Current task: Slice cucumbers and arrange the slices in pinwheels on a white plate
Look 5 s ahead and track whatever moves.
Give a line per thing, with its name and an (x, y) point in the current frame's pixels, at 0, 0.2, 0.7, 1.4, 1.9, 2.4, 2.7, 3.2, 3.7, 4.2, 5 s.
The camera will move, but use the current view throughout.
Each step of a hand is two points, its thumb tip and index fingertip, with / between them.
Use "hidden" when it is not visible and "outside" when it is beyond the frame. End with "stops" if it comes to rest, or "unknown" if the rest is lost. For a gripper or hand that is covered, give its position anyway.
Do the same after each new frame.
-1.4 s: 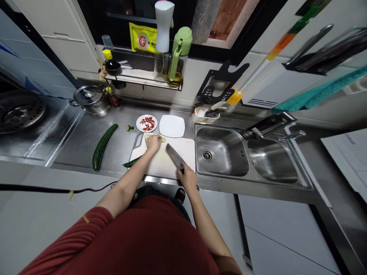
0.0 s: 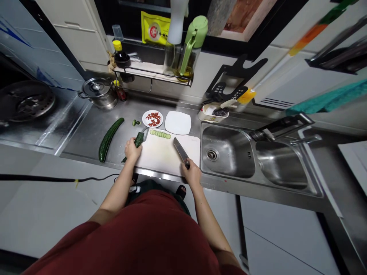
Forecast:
kitchen knife with black handle: (182, 154) (181, 152) (182, 153) (187, 154) (186, 154) (187, 155) (186, 155) (181, 155) (170, 157) (167, 156) (166, 155)
cucumber slice: (169, 136) (169, 136) (169, 136) (169, 136) (169, 136) (169, 136) (168, 136) (160, 144) (157, 145) stops
left hand: (141, 146)/(135, 139) (138, 145)/(131, 140) (137, 144)/(130, 139) (146, 143)/(140, 135) (167, 138)/(168, 135) (168, 136)/(169, 135) (167, 136)/(169, 135) (159, 143)/(158, 141) (155, 144)/(155, 142) stops
right hand: (184, 164)/(186, 159) (184, 164)/(186, 159) (185, 164)/(186, 160) (188, 164)/(188, 164) (188, 165)/(188, 165) (189, 166)/(189, 165) (188, 166)/(189, 165) (184, 165)/(184, 164) (176, 165)/(177, 165) (174, 164)/(174, 165) (174, 164)/(172, 163)

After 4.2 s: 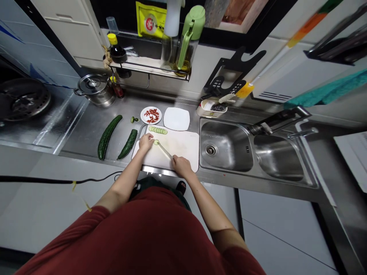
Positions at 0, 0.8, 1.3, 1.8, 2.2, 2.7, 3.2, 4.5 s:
kitchen knife with black handle: (166, 152) (165, 151) (164, 151) (164, 150) (164, 149) (164, 150) (165, 151) (176, 153)
cucumber slice: (157, 142) (157, 142) (157, 142) (157, 142) (157, 142) (157, 142) (157, 142) (150, 135)
left hand: (153, 140)/(153, 138) (153, 140)/(152, 138) (153, 140)/(152, 138) (153, 140)/(153, 138) (153, 140)/(152, 138) (153, 140)/(153, 138) (153, 140)/(152, 138) (147, 135)/(148, 133)
right hand: (173, 160)/(174, 160) (174, 160)/(172, 159) (174, 159)/(170, 156) (173, 158)/(170, 156) (173, 157)/(170, 156) (173, 158)/(170, 157) (174, 160)/(171, 158) (182, 162)/(182, 162)

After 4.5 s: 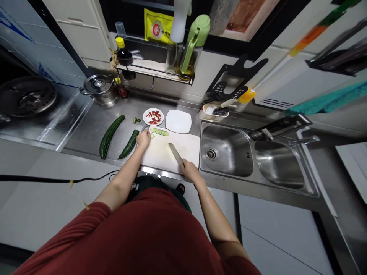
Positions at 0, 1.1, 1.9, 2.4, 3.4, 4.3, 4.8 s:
cucumber slice: (166, 134) (167, 134) (164, 143) stops
left hand: (149, 136)/(150, 134) (164, 135)/(167, 133) (162, 142)/(164, 138) stops
right hand: (182, 164)/(182, 164) (183, 164)/(183, 165) (179, 163)/(179, 163) (177, 162)/(177, 162) stops

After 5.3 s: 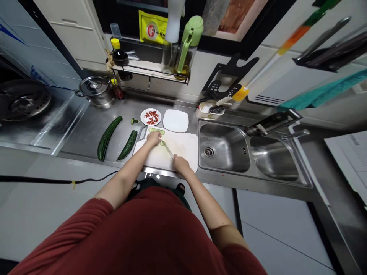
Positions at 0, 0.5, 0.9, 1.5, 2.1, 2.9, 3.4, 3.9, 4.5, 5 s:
kitchen knife with black handle: (169, 151) (169, 151) (169, 152) (170, 154) (172, 155) (177, 153) stops
cucumber slice: (162, 143) (162, 143) (162, 143) (162, 143) (162, 143) (164, 144) (160, 141) (151, 137) (150, 137) hidden
left hand: (161, 141)/(160, 138) (161, 141)/(160, 138) (161, 141)/(160, 138) (161, 141)/(160, 138) (160, 139)/(161, 138) (162, 142)/(162, 142) (159, 141)/(158, 141) (147, 138)/(148, 135) (148, 137)/(148, 137) (157, 134)/(157, 131)
right hand: (176, 161)/(174, 159) (177, 162)/(174, 160) (177, 162)/(175, 161) (177, 164)/(176, 163) (179, 167)/(177, 165) (181, 165)/(181, 157) (182, 162)/(184, 164) stops

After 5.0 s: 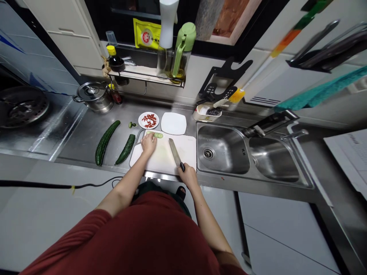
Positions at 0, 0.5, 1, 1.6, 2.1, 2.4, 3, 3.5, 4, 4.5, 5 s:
kitchen knife with black handle: (175, 154) (176, 155) (173, 155) (169, 160) (169, 160) (168, 160) (167, 158) stops
cucumber slice: (161, 136) (161, 135) (160, 145) stops
left hand: (155, 138)/(155, 134) (160, 137)/(161, 134) (158, 145)/(158, 143) stops
right hand: (180, 167)/(181, 169) (181, 169)/(182, 171) (177, 168)/(180, 169) (174, 171)/(177, 172) (174, 173)/(177, 173) (173, 173)/(175, 174) (172, 169)/(175, 170) stops

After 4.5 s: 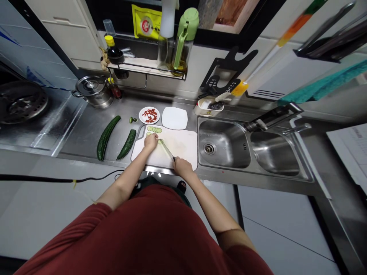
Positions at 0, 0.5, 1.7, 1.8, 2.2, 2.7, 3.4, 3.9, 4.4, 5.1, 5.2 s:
cucumber slice: (161, 141) (161, 141) (161, 141) (161, 141) (161, 141) (162, 141) (153, 138) (149, 138) (149, 137) hidden hidden
left hand: (157, 139)/(158, 137) (157, 139)/(158, 137) (157, 139)/(158, 138) (156, 139)/(157, 137) (158, 139)/(159, 139) (159, 141)/(159, 140) (152, 139)/(152, 139) (145, 138)/(147, 138) (145, 139)/(146, 136) (158, 132)/(159, 128) (158, 132)/(159, 129)

